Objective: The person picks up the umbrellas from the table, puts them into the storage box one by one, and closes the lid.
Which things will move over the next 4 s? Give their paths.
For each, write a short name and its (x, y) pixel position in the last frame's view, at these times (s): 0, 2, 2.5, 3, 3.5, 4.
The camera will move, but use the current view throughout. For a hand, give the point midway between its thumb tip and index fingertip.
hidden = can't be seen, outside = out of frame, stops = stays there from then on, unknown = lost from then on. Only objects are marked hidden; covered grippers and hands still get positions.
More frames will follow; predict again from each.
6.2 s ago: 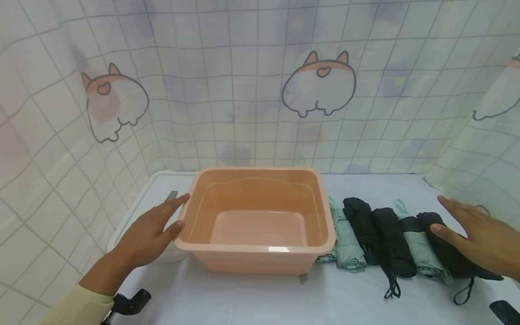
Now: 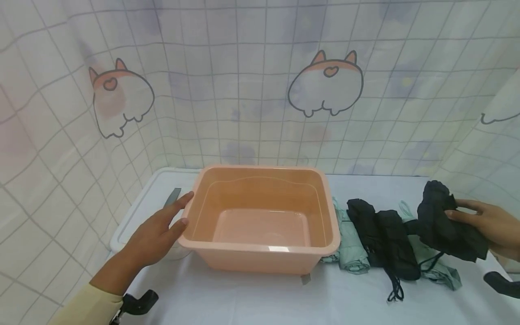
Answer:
black folded umbrella with loose canopy: (446, 226) (412, 207) (398, 205) (386, 204) (375, 200) (366, 200)
right hand: (445, 205) (410, 186) (398, 184) (387, 183) (375, 181) (367, 181)

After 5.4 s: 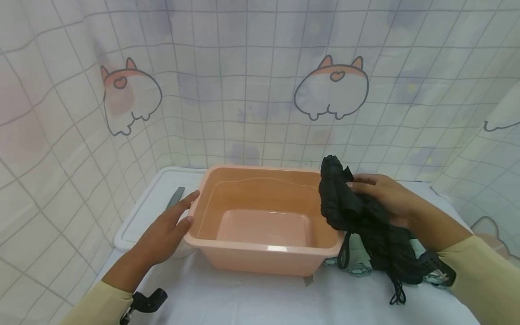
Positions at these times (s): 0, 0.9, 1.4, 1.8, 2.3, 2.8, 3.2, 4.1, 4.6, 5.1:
black folded umbrella with loose canopy: (342, 200) (324, 199) (313, 199) (307, 197) (299, 197) (291, 197) (286, 199) (273, 198) (265, 199) (260, 201)
right hand: (345, 180) (324, 179) (314, 179) (305, 179) (297, 179) (289, 179) (283, 182) (271, 180) (264, 183) (259, 184)

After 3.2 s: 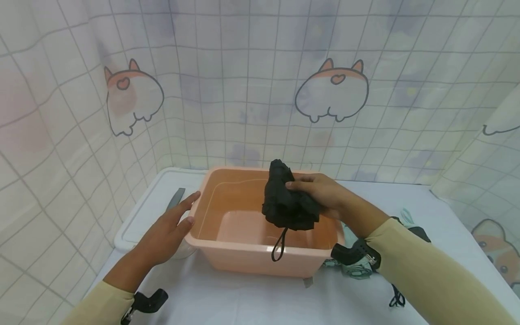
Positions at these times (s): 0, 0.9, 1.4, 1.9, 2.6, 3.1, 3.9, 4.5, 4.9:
black folded umbrella with loose canopy: (287, 200) (274, 198) (266, 200) (262, 202) (254, 204) (250, 229) stops
right hand: (284, 183) (272, 181) (266, 184) (260, 185) (255, 186) (254, 188) (272, 180) (288, 178) (298, 180)

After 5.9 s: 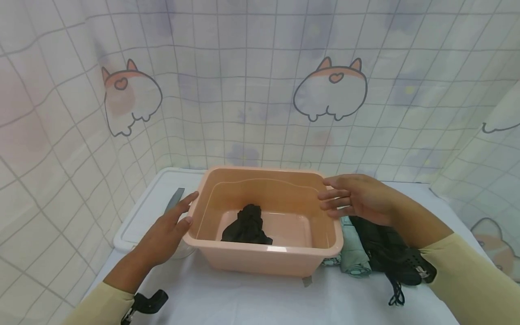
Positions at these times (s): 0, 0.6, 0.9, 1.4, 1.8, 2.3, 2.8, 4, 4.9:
right hand: (320, 182) (336, 183) (341, 183) (352, 188) (364, 194) (381, 197) (395, 199) (421, 213) (425, 238)

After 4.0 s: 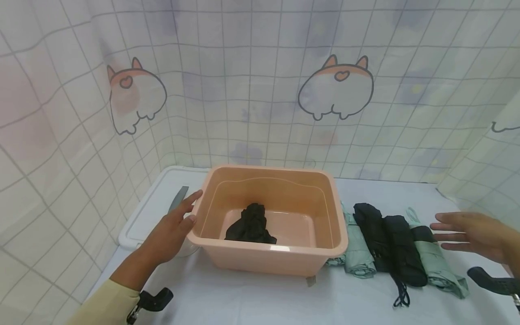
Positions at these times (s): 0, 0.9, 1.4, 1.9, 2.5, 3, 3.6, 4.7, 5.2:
mint green folded umbrella with black band: (432, 257) (432, 257) (432, 257) (431, 257) (433, 256) (438, 253) (439, 242) (426, 229) (415, 223)
right hand: (428, 214) (431, 239) (429, 245) (424, 246) (425, 244) (434, 238) (438, 226) (428, 208) (415, 202)

